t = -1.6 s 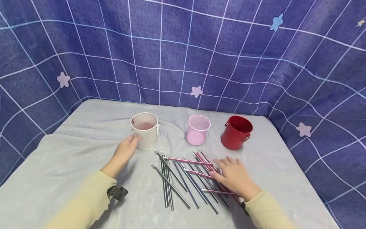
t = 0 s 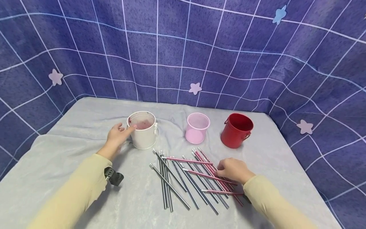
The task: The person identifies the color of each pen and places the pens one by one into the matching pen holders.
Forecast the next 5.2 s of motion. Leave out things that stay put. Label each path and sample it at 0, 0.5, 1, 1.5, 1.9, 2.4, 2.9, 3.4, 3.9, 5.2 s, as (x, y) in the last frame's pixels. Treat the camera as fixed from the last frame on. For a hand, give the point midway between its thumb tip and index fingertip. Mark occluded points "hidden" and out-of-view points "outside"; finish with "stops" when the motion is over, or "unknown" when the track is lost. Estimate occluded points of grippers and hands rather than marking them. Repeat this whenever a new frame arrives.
red pencil with silver end: (214, 168) (215, 169) (216, 169) (218, 169) (216, 168) (224, 158) (229, 151) (239, 141) (243, 136) (248, 111)
right hand: (214, 173) (214, 174) (215, 174) (217, 172) (214, 171) (221, 161) (227, 157) (236, 149) (239, 143) (244, 118)

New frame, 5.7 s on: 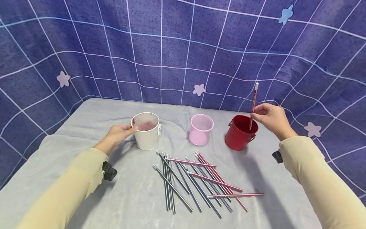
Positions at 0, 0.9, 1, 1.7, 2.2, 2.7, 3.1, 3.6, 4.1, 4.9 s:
red pencil with silver end: (253, 106) (250, 116) (249, 117) (243, 120) (237, 123) stops
right hand: (249, 114) (245, 123) (244, 124) (241, 127) (236, 128) (243, 127) (245, 127) (240, 139) (229, 162) (216, 178)

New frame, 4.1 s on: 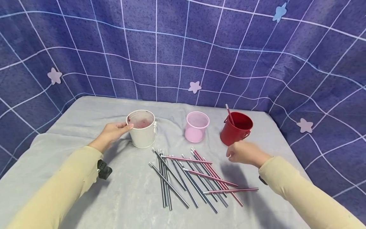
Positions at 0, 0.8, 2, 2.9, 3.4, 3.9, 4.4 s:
red pencil with silver end: (210, 177) (210, 177) (210, 174) (217, 158) (219, 149) (225, 131) (230, 118)
right hand: (225, 158) (212, 175) (209, 175) (215, 161) (216, 152) (222, 136) (227, 124)

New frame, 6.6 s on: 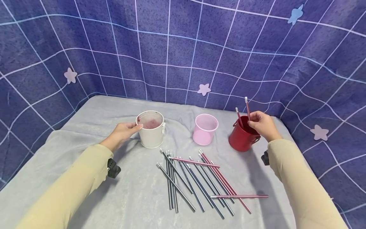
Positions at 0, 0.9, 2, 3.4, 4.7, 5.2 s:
red pencil with silver end: (249, 116) (242, 123) stops
right hand: (245, 120) (239, 126) (242, 126) (228, 177) (233, 196) (233, 195)

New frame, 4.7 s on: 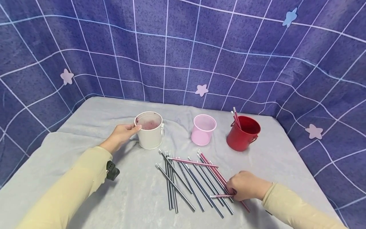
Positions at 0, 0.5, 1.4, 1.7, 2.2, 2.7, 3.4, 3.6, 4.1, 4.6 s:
red pencil with silver end: (236, 195) (236, 194) (238, 177) (240, 167) (247, 145) (248, 134) (253, 110) (256, 105) (261, 98) (253, 112)
right hand: (232, 195) (232, 194) (234, 178) (235, 168) (241, 148) (243, 136) (248, 112) (250, 107) (256, 100) (249, 113)

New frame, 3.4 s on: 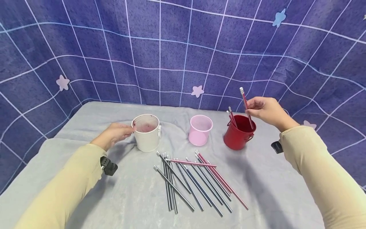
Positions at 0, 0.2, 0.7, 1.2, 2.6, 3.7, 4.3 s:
red pencil with silver end: (247, 109) (249, 104) (255, 97) (248, 111) (238, 123) (235, 124) (235, 123)
right hand: (242, 111) (244, 106) (249, 99) (244, 112) (234, 126) (235, 128) (222, 150)

